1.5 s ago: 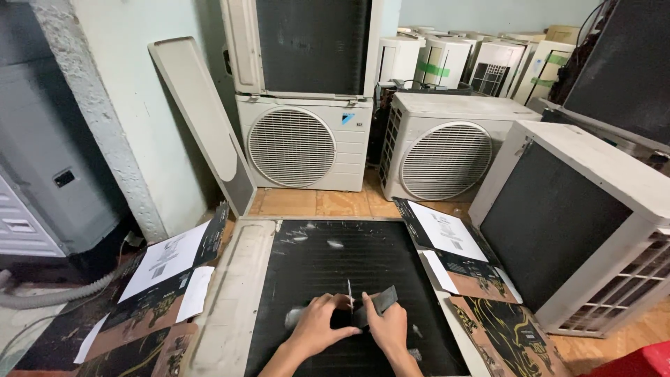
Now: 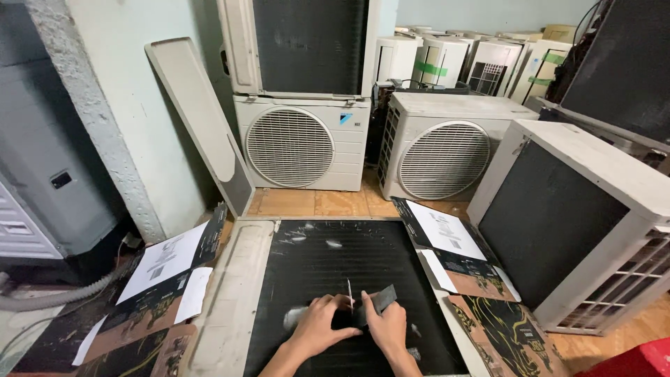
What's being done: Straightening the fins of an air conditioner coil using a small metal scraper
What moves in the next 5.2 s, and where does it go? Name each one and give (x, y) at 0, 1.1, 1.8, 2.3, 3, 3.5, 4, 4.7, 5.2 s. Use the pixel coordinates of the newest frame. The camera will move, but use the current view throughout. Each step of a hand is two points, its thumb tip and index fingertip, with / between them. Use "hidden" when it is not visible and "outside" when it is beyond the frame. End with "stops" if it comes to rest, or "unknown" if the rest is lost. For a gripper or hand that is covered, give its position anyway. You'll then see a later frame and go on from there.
wide gray metal scraper: (376, 304) (376, 304) (380, 304) (389, 301) stops
thin shiny metal blade: (351, 295) (353, 297) (350, 296) (357, 289) (363, 299) stops
left hand: (359, 331)/(351, 306) (361, 331)/(352, 306) (360, 329)/(352, 306) (372, 326)/(361, 306) (372, 333)/(362, 309) (373, 332)/(364, 307) stops
right hand: (364, 294)/(363, 305) (364, 294)/(362, 304) (370, 290)/(366, 305) (380, 289)/(375, 305) (380, 289)/(377, 304) (376, 292)/(376, 303) (376, 293)/(374, 301) stops

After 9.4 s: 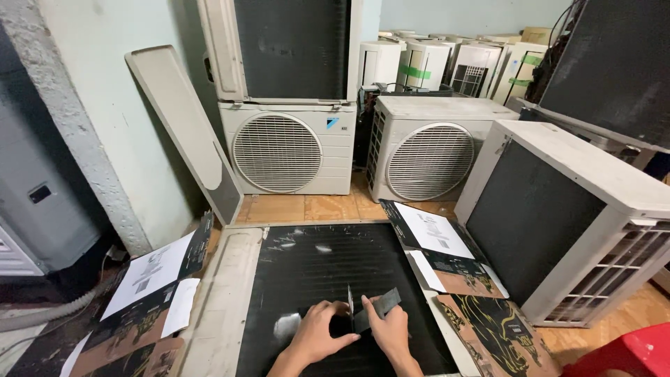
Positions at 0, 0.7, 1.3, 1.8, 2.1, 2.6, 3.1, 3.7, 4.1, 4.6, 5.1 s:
thin shiny metal blade: (351, 302) (344, 301) (341, 296) (343, 299) (338, 294) (344, 298) (339, 295) (341, 298) (337, 296) stops
left hand: (356, 336)/(350, 310) (353, 333)/(347, 308) (350, 326)/(344, 303) (350, 327)/(344, 306) (350, 324)/(342, 297) (350, 329)/(347, 306) (347, 331)/(343, 300) stops
right hand: (364, 298)/(365, 309) (367, 297)/(367, 301) (367, 309)/(365, 297) (366, 297)/(366, 291) (367, 307)/(369, 292) (365, 308)/(364, 299) (362, 311)/(356, 302) (358, 316)/(356, 295) (365, 313)/(363, 294) (366, 307)/(369, 287) (361, 315)/(362, 294)

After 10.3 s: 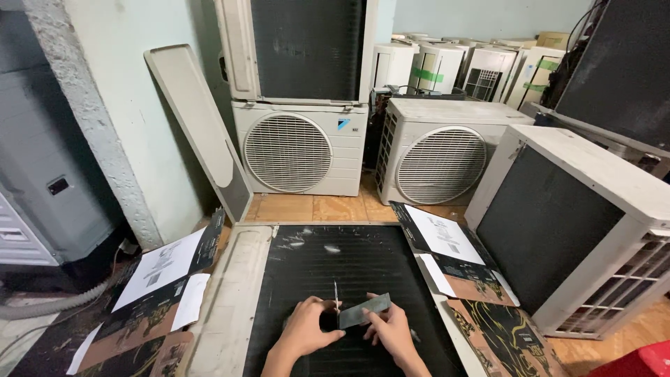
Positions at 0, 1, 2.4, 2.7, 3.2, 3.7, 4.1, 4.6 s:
wide gray metal scraper: (364, 310) (363, 311) (362, 309) (361, 309) (363, 308) (375, 297) (382, 301) (382, 299)
right hand: (364, 310)/(366, 296) (363, 310)/(365, 298) (373, 300)/(366, 294) (372, 299)/(366, 294) (375, 298)/(369, 294) (400, 292)/(385, 286) (400, 287)/(387, 285) (400, 286)/(391, 291)

